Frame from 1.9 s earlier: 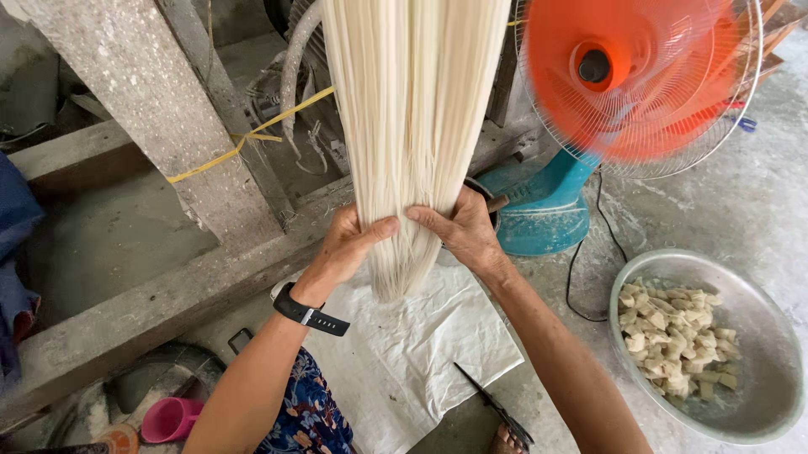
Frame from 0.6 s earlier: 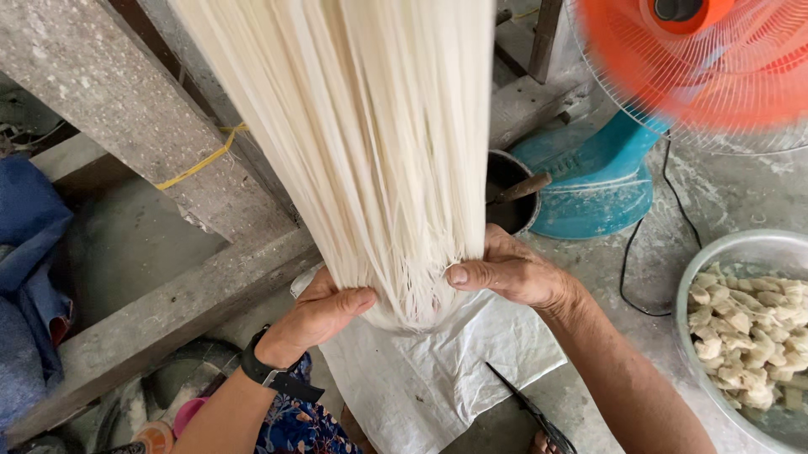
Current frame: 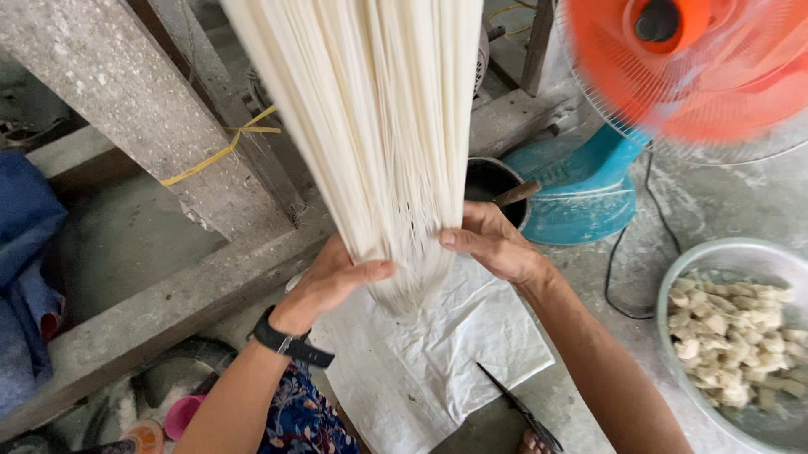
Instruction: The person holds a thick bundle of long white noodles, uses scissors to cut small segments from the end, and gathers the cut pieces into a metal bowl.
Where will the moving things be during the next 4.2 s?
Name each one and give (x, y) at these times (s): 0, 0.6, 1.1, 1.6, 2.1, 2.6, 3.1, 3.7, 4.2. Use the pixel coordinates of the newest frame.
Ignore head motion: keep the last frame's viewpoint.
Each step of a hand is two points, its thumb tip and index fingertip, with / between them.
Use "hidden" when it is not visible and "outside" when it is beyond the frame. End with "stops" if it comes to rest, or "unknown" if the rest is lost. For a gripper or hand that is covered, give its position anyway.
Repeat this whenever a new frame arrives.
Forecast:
long white noodle bundle: (385, 139) (403, 108) (403, 101) (377, 90) (379, 108) (412, 242) (378, 139) (380, 87) (405, 141)
left hand: (399, 275)/(400, 235) (440, 249)/(425, 218) (449, 236)/(437, 212) (441, 229)/(435, 208) (442, 234)/(438, 209) (442, 222)/(437, 197) (435, 234)/(430, 211) (449, 234)/(439, 218) (446, 239)/(431, 212)
right hand: (441, 246)/(426, 228) (410, 254)/(420, 238) (426, 270)/(440, 242) (409, 290)/(410, 249) (505, 280)/(515, 265) (527, 277)/(522, 275) (514, 281)/(518, 265) (505, 274)/(517, 260) (515, 280)/(523, 262)

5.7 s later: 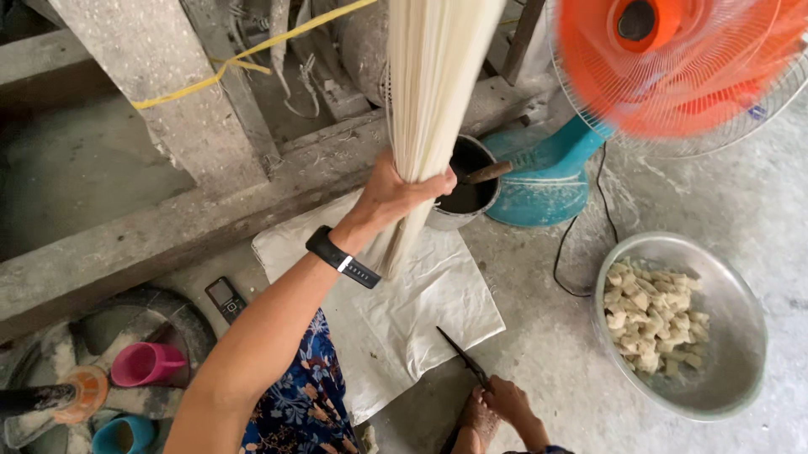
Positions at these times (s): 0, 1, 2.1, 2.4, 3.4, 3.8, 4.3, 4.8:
long white noodle bundle: (429, 107) (418, 34) (367, 32) (405, 16) (376, 7) (380, 29) outside outside
large black scissors: (470, 362) (482, 185) (501, 224) (479, 208) (440, 202) (449, 210) (469, 212) (463, 367)
short bunch of white noodles: hidden hidden hidden hidden hidden hidden (380, 236) (424, 248)
left hand: (452, 183)/(443, 191) (429, 203)/(426, 177) (405, 208)/(396, 204) (409, 217)/(410, 194) (404, 235)/(397, 230) (404, 236)/(391, 240) (415, 256)/(406, 254) (450, 277)/(447, 268)
right hand: (484, 396)/(490, 396) (444, 210)/(462, 206) (517, 295)/(532, 238) (484, 281)/(516, 216) (439, 249)/(480, 210) (472, 244)/(492, 232) (478, 255)/(515, 251) (503, 384)/(510, 392)

